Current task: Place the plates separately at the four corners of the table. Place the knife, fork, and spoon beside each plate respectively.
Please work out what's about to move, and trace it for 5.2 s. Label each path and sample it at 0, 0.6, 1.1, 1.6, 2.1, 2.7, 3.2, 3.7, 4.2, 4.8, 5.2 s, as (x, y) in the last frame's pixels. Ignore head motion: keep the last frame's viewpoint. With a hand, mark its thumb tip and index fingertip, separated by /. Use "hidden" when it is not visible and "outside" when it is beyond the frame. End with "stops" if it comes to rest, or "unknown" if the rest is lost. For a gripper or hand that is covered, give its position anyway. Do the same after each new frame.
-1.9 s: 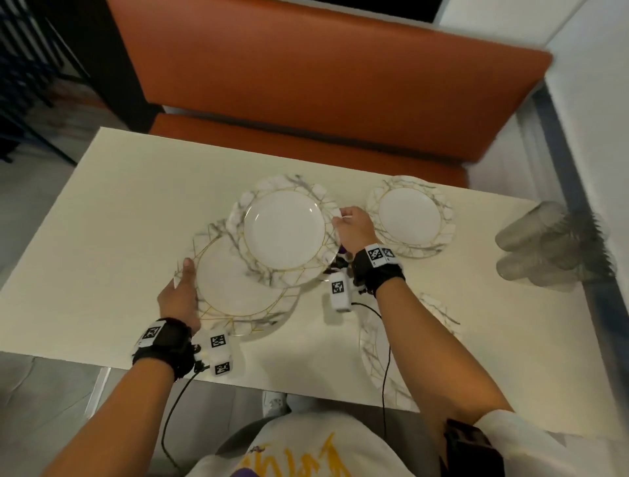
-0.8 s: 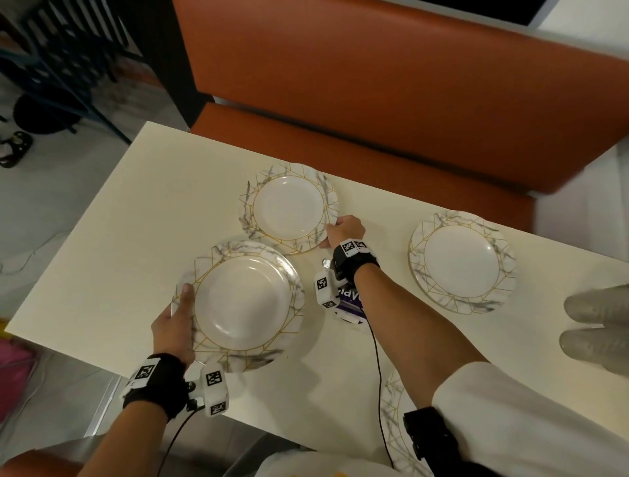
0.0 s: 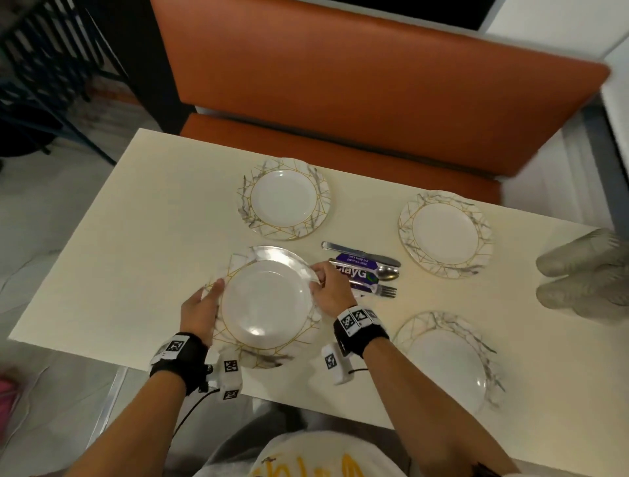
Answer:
white marble-rimmed plate: (266, 305) (252, 328) (246, 330) stops
silver table knife: hidden hidden hidden hidden hidden hidden hidden hidden hidden (330, 318) (321, 345)
silver table knife: (362, 254) (362, 254) (362, 254) (362, 254) (358, 254) (360, 258) (362, 255) (354, 224) (330, 248) (293, 267) (284, 288)
left hand: (225, 282)/(224, 289) (214, 304)/(214, 284) (212, 302)/(211, 283) (264, 280)/(271, 267) (342, 250)/(346, 244) (346, 254)/(352, 252) (347, 252)/(351, 251) (345, 242)/(342, 239) (326, 266)/(326, 264) (292, 287)/(291, 284) (281, 307)/(280, 302)
right hand: (312, 281)/(313, 270) (302, 326)/(307, 312) (302, 328)/(306, 316) (359, 293)/(355, 287) (379, 260)/(381, 249) (380, 259)/(379, 259) (382, 254)/(380, 253) (388, 209)/(394, 189) (334, 248)/(336, 249) (326, 321)/(331, 322) (322, 346)/(330, 327)

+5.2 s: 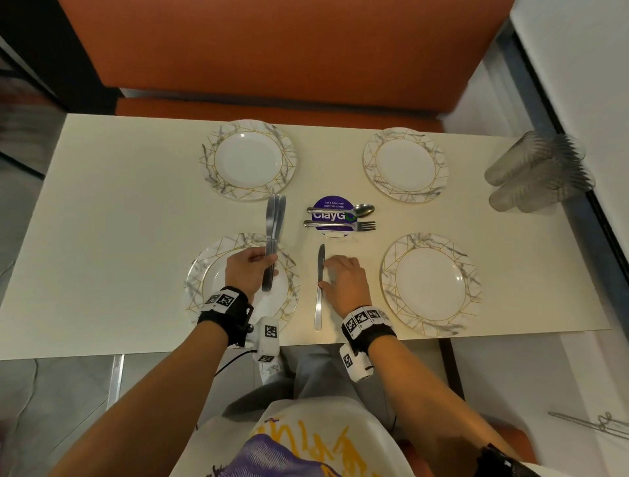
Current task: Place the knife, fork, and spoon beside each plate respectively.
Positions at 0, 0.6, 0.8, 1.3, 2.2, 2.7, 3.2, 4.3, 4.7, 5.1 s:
silver table knife: (319, 286) (309, 291) stops
silver table knife: hidden hidden hidden hidden (481, 245) (491, 282) (487, 285) hidden hidden (483, 287)
silver table knife: (272, 242) (274, 241) (277, 242) (289, 242) (424, 234) (432, 242) (434, 238) (435, 237) (402, 229) (316, 199)
left hand: (274, 257)/(272, 254) (274, 257)/(271, 255) (278, 256)/(276, 255) (293, 254)/(289, 251) (419, 251)/(420, 246) (428, 256)/(424, 249) (426, 249)/(428, 246) (419, 248)/(427, 242) (381, 242)/(390, 235) (297, 204)/(292, 198)
right hand: (321, 286)/(324, 268) (311, 298)/(307, 275) (311, 298)/(307, 276) (322, 269)/(317, 256) (484, 239)/(477, 235) (492, 278)/(493, 273) (494, 281)/(486, 261) (475, 228)/(472, 220) (414, 203)/(409, 206) (358, 198)/(354, 195)

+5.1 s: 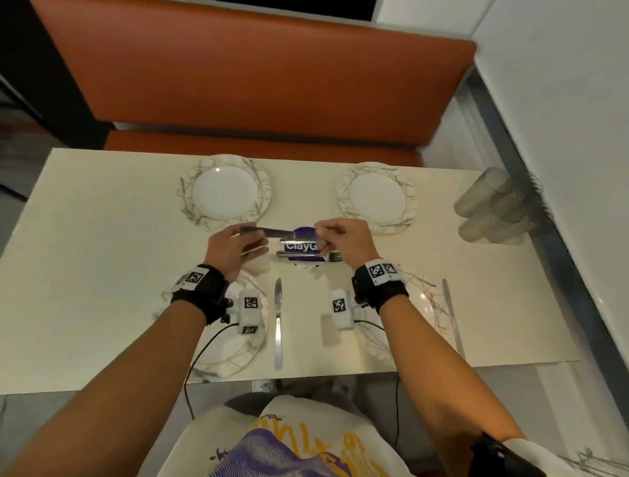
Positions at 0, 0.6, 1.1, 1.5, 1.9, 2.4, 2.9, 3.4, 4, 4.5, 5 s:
silver table knife: hidden hidden (318, 224) (328, 197) stops
silver table knife: (280, 234) (296, 242) (333, 225) (378, 217) (392, 216) (390, 217) (387, 217) (322, 208) (180, 194) (168, 196) (171, 195)
left hand: (262, 238)/(259, 232) (294, 240)/(290, 224) (317, 221)/(315, 207) (326, 193)/(327, 187) (330, 192)/(329, 189) (328, 192)/(331, 188) (319, 193)/(324, 195) (308, 201)/(310, 204) (179, 195)/(179, 191) (168, 193)/(167, 193) (171, 191)/(171, 191)
right hand: (321, 232)/(318, 230) (304, 260)/(303, 258) (334, 232)/(336, 228) (378, 221)/(379, 220) (391, 219)/(392, 218) (390, 220)/(391, 219) (387, 221)/(388, 219) (325, 210)/(325, 208) (216, 225)/(207, 220) (250, 227)/(242, 224) (255, 230)/(246, 227)

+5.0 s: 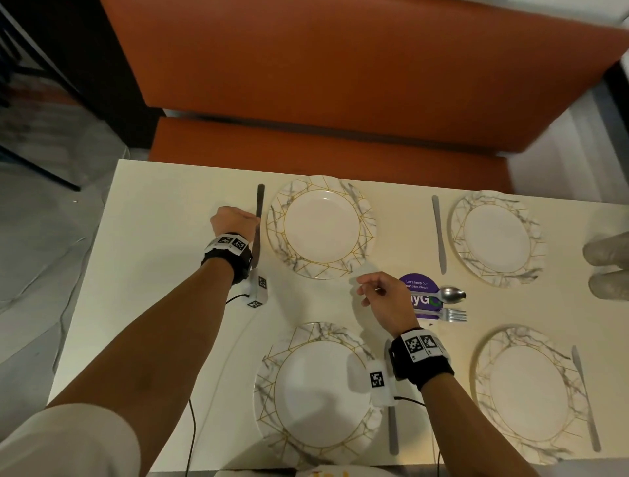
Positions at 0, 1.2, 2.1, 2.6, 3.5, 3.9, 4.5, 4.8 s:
silver spoon: hidden (417, 290) (447, 264) (423, 298) (363, 352) (367, 352) (377, 356) (405, 363)
left hand: (257, 220)/(258, 221) (397, 283)/(398, 280) (465, 278)/(472, 276) (452, 318)/(448, 313) (382, 374)/(380, 366) (387, 375)/(384, 367) (399, 377)/(392, 372) (434, 387)/(422, 384)
right hand: (369, 286)/(360, 284) (460, 296)/(464, 291) (506, 243)/(501, 243) (450, 296)/(449, 295) (409, 380)/(412, 385) (405, 384)/(414, 389) (426, 380)/(424, 383) (459, 368)/(453, 374)

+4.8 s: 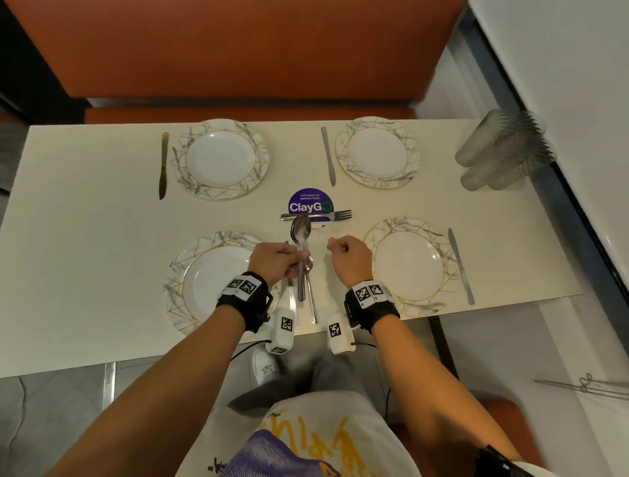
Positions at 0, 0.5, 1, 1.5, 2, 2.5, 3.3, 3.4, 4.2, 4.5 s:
silver spoon: hidden (399, 236) (485, 240) (478, 264) stops
silver spoon: (301, 255) (394, 241) (437, 234) (422, 230) (426, 231) (422, 235) (382, 233) (367, 222) (299, 203) (308, 202)
left hand: (307, 253)/(302, 256) (407, 241)/(394, 245) (446, 231)/(446, 237) (423, 232)/(431, 233) (424, 232)/(438, 231) (422, 238)/(431, 237) (387, 226)/(391, 232) (366, 227)/(368, 228) (298, 192)/(295, 187) (304, 201)/(302, 195)
right hand: (333, 240)/(332, 249) (403, 227)/(403, 231) (494, 229)/(489, 234) (478, 254)/(478, 257) (474, 255)/(476, 258) (479, 254)/(483, 261) (398, 204)/(395, 207) (385, 200)/(382, 201) (296, 210)/(301, 215) (304, 208)/(308, 214)

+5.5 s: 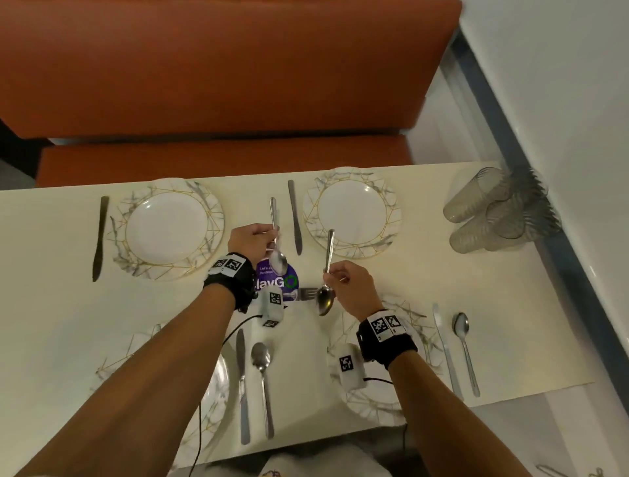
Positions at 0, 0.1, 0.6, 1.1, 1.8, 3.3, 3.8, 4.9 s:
silver spoon: (276, 236) (277, 229) (279, 217) stops
silver spoon: (327, 273) (335, 272) (347, 264) (346, 266) (301, 260) (67, 238) (69, 237) (50, 240)
left hand: (274, 236)/(275, 234) (277, 225)/(277, 225) (276, 211)/(280, 214) (278, 211)/(280, 214) (257, 240)/(255, 242) (69, 244)/(75, 243) (74, 243)/(77, 244) (98, 259)/(102, 249)
right hand: (324, 276)/(326, 274) (331, 275)/(333, 273) (346, 269)/(346, 268) (344, 271)/(344, 268) (303, 260)/(304, 259) (170, 284)/(156, 285) (174, 289)/(160, 290) (215, 298)/(207, 293)

